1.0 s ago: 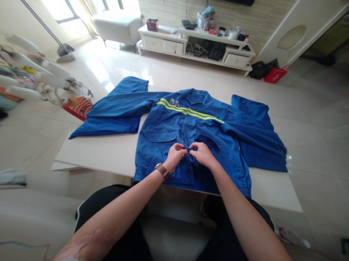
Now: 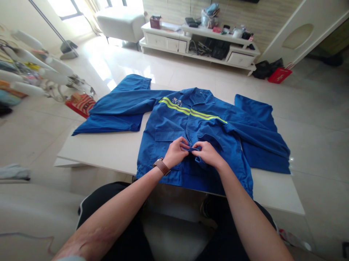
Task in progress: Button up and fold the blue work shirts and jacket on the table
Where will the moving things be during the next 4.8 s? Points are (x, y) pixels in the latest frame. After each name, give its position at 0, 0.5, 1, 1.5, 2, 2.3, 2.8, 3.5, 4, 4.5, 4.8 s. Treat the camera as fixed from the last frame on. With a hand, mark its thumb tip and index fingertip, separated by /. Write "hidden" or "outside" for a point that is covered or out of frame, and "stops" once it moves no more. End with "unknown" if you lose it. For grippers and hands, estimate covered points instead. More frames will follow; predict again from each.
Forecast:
left hand: (187, 154)/(188, 146) (187, 154)/(188, 148) (184, 157)/(189, 152) (184, 162)/(187, 152) (185, 160)/(181, 161) (185, 160)/(181, 162) (186, 159)/(181, 160) (190, 150)/(188, 148) (188, 146)/(189, 142) (189, 145)/(192, 146) (190, 148)/(194, 148)
right hand: (193, 152)/(191, 152) (192, 149)/(190, 149) (198, 144)/(198, 145) (197, 146)/(196, 152) (195, 151)/(198, 153) (200, 152)/(192, 148) (199, 149)/(192, 146) (194, 144)/(194, 146) (193, 145)/(192, 146) (195, 142)/(195, 142) (198, 141)/(198, 141)

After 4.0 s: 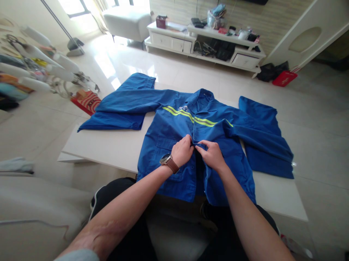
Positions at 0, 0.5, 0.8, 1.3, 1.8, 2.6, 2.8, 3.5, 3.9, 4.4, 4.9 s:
blue work jacket with yellow reflective stripe: (195, 136) (195, 135) (196, 136) (195, 140) (195, 142) (194, 143) (194, 144) (194, 143) (194, 144) (195, 144) (198, 143)
plain blue work garment: (124, 112) (124, 112) (124, 112) (124, 112) (124, 112) (124, 112) (124, 112) (122, 119) (130, 115) (136, 118) (144, 121)
left hand: (192, 146)/(193, 142) (193, 145)/(195, 147) (194, 149)/(197, 149) (186, 156)/(187, 157) (187, 161)/(188, 160) (180, 145)/(178, 144) (149, 132)/(144, 124) (141, 120)/(135, 116) (148, 120)/(146, 114) unknown
right hand: (197, 146)/(195, 147) (199, 143)/(199, 142) (202, 142)/(201, 142) (199, 154)/(203, 160) (199, 149)/(199, 147) (196, 151)/(195, 142) (199, 152)/(195, 143) (200, 152)/(195, 143) (200, 152)/(194, 143) (202, 154)/(195, 145) (205, 153)/(198, 147)

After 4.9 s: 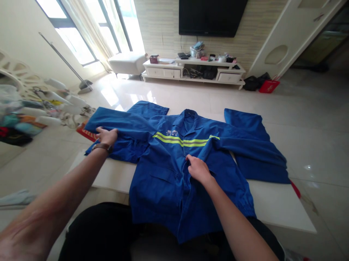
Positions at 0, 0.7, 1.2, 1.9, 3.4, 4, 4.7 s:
left hand: (116, 129)/(107, 124) (190, 155)/(187, 154) (191, 160)/(187, 155) (187, 156)/(191, 157) (186, 158)/(191, 158) (186, 164)/(186, 163) (181, 149)/(182, 151)
right hand: (193, 166)/(186, 161) (198, 155)/(194, 155) (194, 156)/(192, 156) (195, 150)/(195, 152) (193, 154)/(192, 154) (196, 153)/(195, 155) (190, 162)/(190, 165)

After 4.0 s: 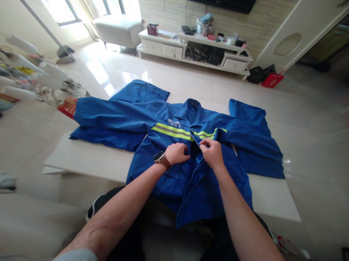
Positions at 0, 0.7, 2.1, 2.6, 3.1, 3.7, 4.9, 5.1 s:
left hand: (188, 156)/(187, 154) (184, 140)/(185, 141) (187, 140)/(189, 143) (189, 141)/(191, 139) (192, 142)/(194, 141) (190, 142)/(192, 139) (192, 142)/(193, 145) (192, 142)/(193, 145)
right hand: (202, 145)/(200, 148) (196, 156)/(196, 158) (191, 150)/(193, 143) (196, 143)/(193, 143) (199, 140)/(197, 140) (194, 143)/(194, 142) stops

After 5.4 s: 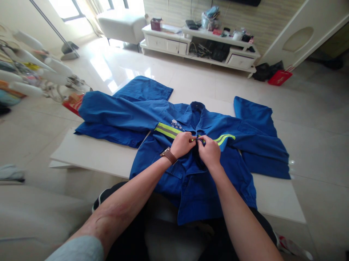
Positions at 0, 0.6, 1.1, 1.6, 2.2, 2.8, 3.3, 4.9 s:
left hand: (196, 140)/(195, 144) (194, 140)/(195, 144) (193, 141)/(195, 143) (194, 142)/(195, 144) (193, 143)/(193, 146) (192, 142)/(194, 139) (193, 142)/(194, 143) (187, 136)/(191, 135)
right hand: (199, 140)/(198, 140) (198, 140)/(196, 138) (198, 141)/(195, 139) (198, 141)/(195, 139) (198, 141)/(194, 140) (197, 142)/(195, 143) (198, 142)/(197, 142) (187, 117)/(191, 119)

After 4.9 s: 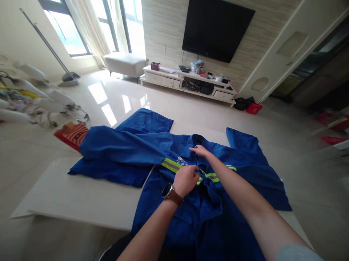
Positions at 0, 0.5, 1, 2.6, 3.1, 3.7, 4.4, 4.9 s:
blue work jacket with yellow reflective stripe: (199, 185) (190, 182) (190, 175) (204, 205) (203, 210) (206, 213) (207, 208) (209, 214)
left hand: (196, 174)/(199, 172) (188, 175)/(188, 176) (190, 179)/(189, 180) unknown
right hand: (190, 149)/(194, 150) (194, 133)/(196, 133) unknown

